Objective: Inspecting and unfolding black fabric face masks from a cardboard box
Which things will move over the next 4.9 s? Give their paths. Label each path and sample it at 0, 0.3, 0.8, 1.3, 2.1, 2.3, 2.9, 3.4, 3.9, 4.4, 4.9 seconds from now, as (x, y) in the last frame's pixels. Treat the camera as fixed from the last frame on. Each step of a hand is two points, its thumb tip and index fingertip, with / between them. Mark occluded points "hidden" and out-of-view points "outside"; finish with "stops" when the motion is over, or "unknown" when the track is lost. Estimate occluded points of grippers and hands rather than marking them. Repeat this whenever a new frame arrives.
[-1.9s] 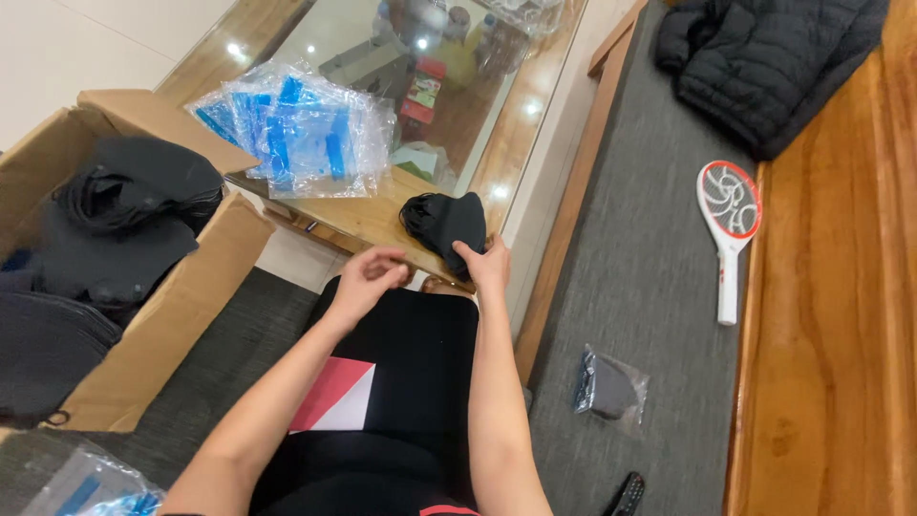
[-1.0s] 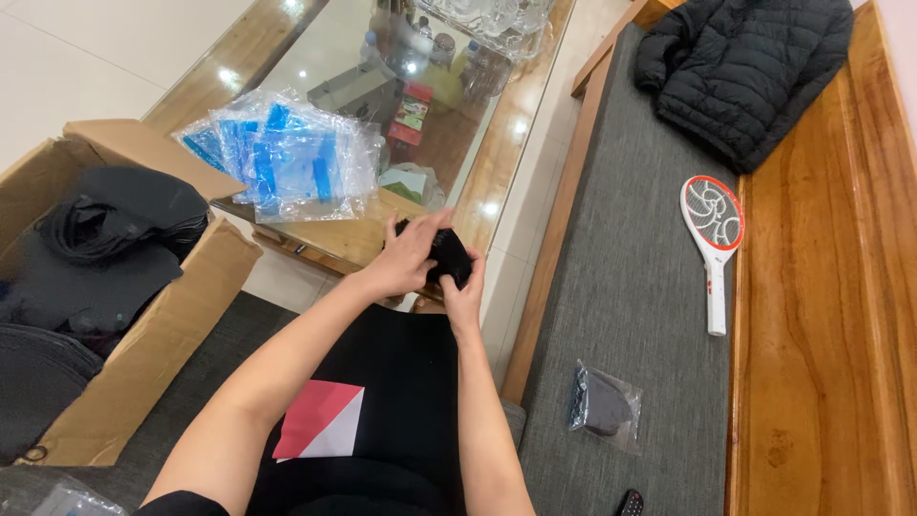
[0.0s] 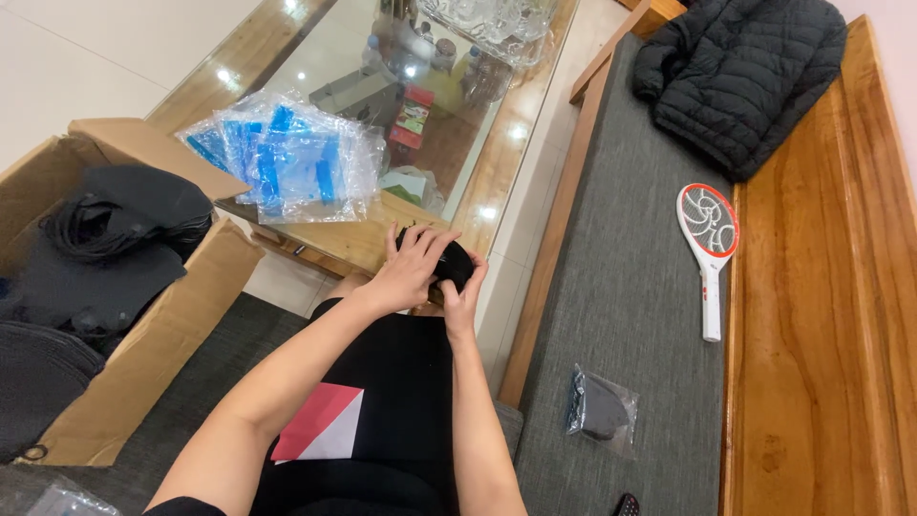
stack of black face masks: (443, 259) (444, 260) (441, 266) (406, 311) (425, 335) (426, 339) (418, 337) (427, 253) (417, 270) (413, 270) (416, 258)
clear plastic bag: (318, 175) (318, 175) (318, 175) (318, 175) (318, 175) (317, 166) (358, 222) (366, 222) (371, 215) (388, 217) (403, 240)
bunch of clear bags with blue strips: hidden hidden hidden hidden hidden hidden (357, 213) (384, 201) stops
left hand: (424, 274)/(458, 235) (427, 271)/(462, 239) (438, 279)/(414, 224) (406, 296)/(396, 266) (396, 289)/(380, 265) (334, 227)/(345, 180) (388, 288)/(380, 267) (389, 258)/(384, 257) (386, 249)/(390, 245) (375, 270)/(335, 246) (402, 286)/(375, 238)
right hand: (444, 282)/(466, 252) (445, 282)/(461, 253) (445, 283)/(457, 274) (414, 321)/(419, 303) (429, 342)/(431, 330) (430, 344)/(433, 330) (422, 343)/(434, 324) (430, 259)/(456, 246) (417, 266)/(429, 260) (417, 264)/(429, 254) (431, 256)/(440, 250)

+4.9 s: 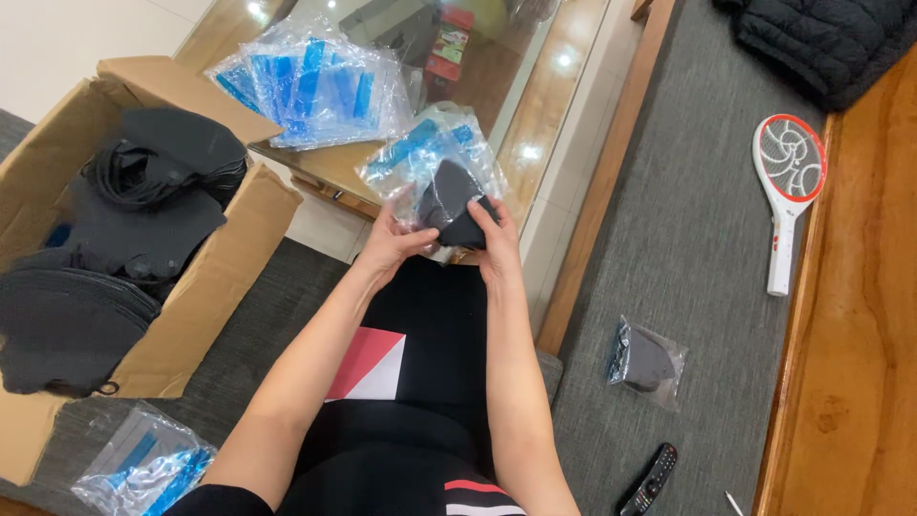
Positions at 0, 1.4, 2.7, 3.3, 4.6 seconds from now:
stack of black face masks: (456, 205) (445, 232) (469, 200) (481, 213) (606, 295)
clear plastic bag: (441, 186) (442, 233) (470, 207) (481, 215) (622, 284)
left hand: (440, 235)/(412, 183) (412, 174)/(421, 142) (468, 222)/(466, 184) (471, 221)/(475, 178) (444, 246)/(440, 213)
right hand: (472, 203)/(481, 196) (468, 242)/(472, 205) (487, 227)/(564, 165) (480, 230)/(516, 197) (592, 302)/(616, 309)

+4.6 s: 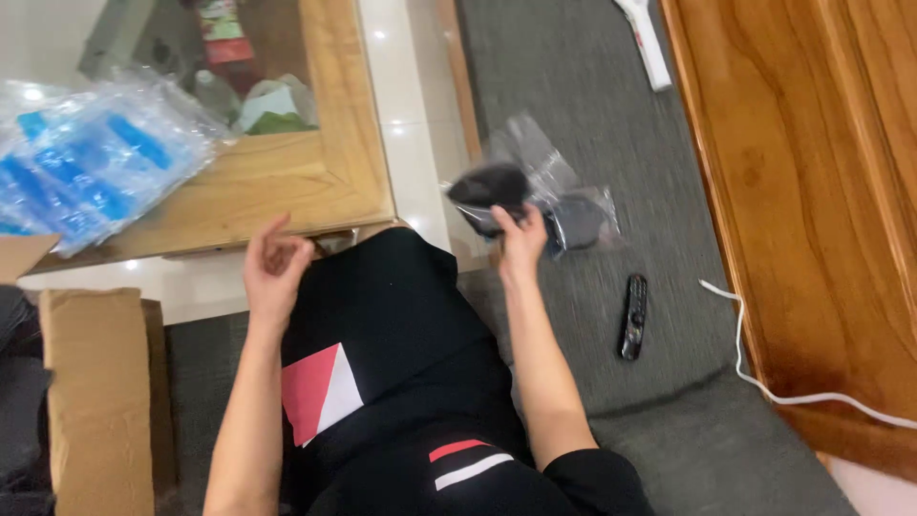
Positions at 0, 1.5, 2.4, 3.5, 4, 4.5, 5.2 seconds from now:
stack of black face masks: (490, 196) (563, 272) stops
clear plastic bag: (504, 175) (561, 277) stops
stack of black face masks: outside outside outside (302, 194) (302, 217) (277, 238) (272, 248)
left hand: (311, 246)/(286, 216) outside outside (309, 210)/(292, 160) (321, 240)/(321, 232) (305, 241)/(282, 229) (300, 252)/(270, 241)
right hand: (491, 206)/(518, 198) (371, 273)/(365, 270) (374, 265)/(368, 263) (333, 203)/(330, 179) (325, 224)/(342, 183) (316, 255)/(318, 210) (331, 217)/(344, 210)

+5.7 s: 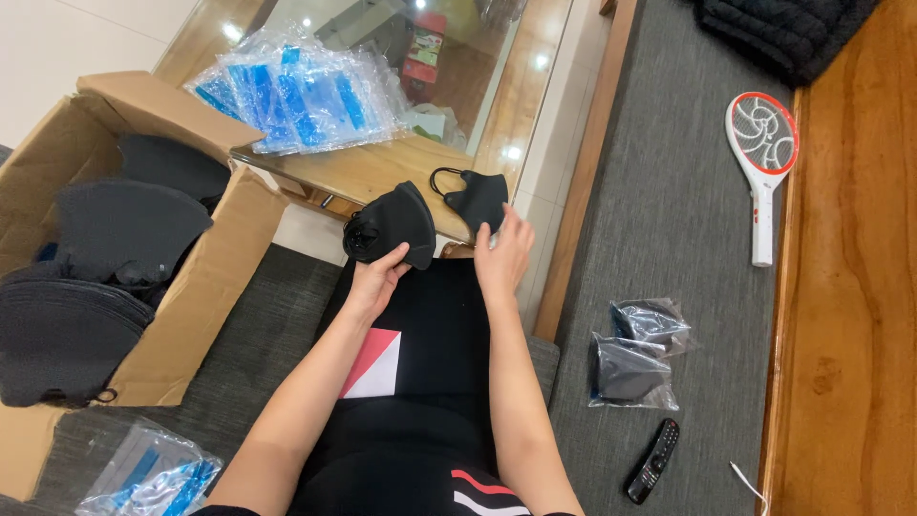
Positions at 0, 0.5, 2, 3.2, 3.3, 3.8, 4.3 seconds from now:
black face mask: hidden hidden hidden (414, 203) (418, 205) (477, 194) (477, 196)
left hand: (408, 244)/(382, 219) (421, 232)/(401, 205) (418, 232)/(407, 215) (418, 233)/(399, 214) (416, 236)/(399, 215) (401, 228)/(383, 206) (405, 228)/(389, 207)
right hand: (483, 227)/(504, 204) (456, 226)/(463, 200) (427, 218)/(440, 195) (425, 229)/(423, 221) (435, 225)/(437, 216) (488, 218)/(489, 217) (484, 221)/(505, 211)

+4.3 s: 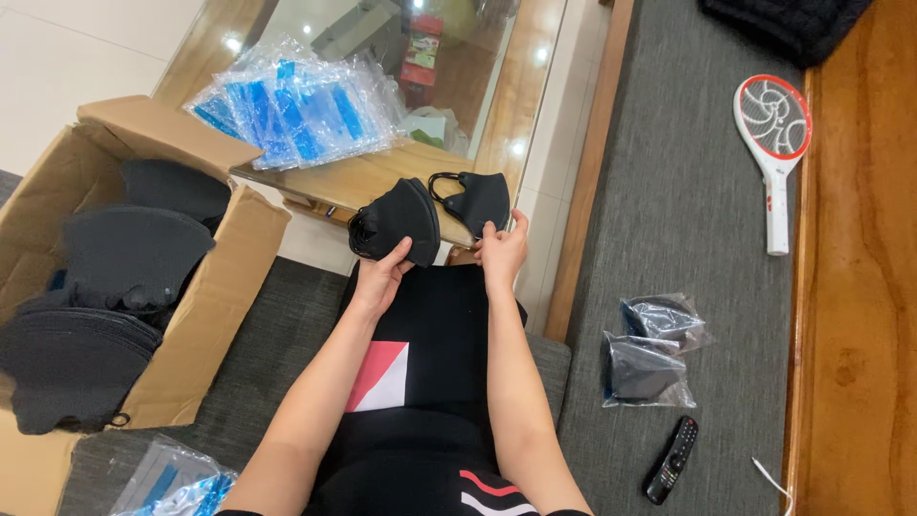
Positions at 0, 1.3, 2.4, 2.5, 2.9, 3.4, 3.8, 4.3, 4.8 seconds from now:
black face mask: hidden hidden hidden hidden hidden (423, 215) (476, 196) stops
left hand: (410, 237)/(394, 216) (423, 250)/(409, 225) (429, 249)/(412, 227) (431, 253)/(414, 228) (429, 252)/(412, 227) (417, 245)/(401, 225) (405, 238)/(390, 217) (412, 242)/(395, 219) (414, 243)/(394, 216)
right hand: (490, 225)/(511, 214) (426, 244)/(453, 211) (428, 230)/(443, 199) (428, 221)/(443, 191) (433, 221)/(434, 212) (437, 238)/(435, 230) (489, 222)/(494, 218) (491, 225)/(505, 213) (489, 226)/(496, 212)

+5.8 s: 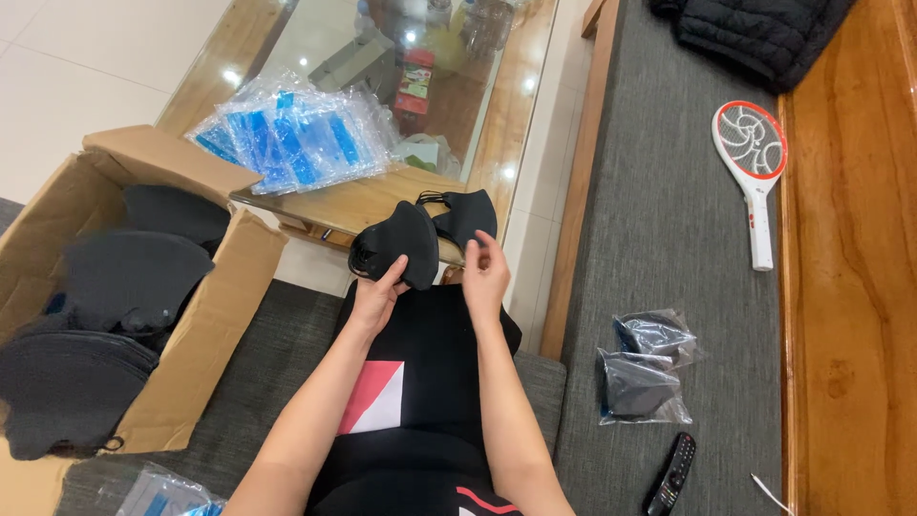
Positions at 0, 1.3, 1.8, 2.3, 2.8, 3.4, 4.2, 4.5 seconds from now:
black face mask: hidden hidden (411, 235) (462, 212) stops
left hand: (405, 259)/(390, 237) (422, 266)/(406, 251) (416, 265)/(399, 244) (400, 256)/(386, 238) (402, 256)/(385, 236) (411, 262)/(389, 238) (417, 260)/(401, 241) (420, 269)/(402, 241)
right hand: (473, 243)/(477, 233) (428, 259)/(427, 250) (424, 265)/(420, 256) (470, 237)/(479, 229) (479, 237)/(493, 227) (475, 237)/(486, 225) (433, 253)/(449, 234) (431, 257)/(450, 231)

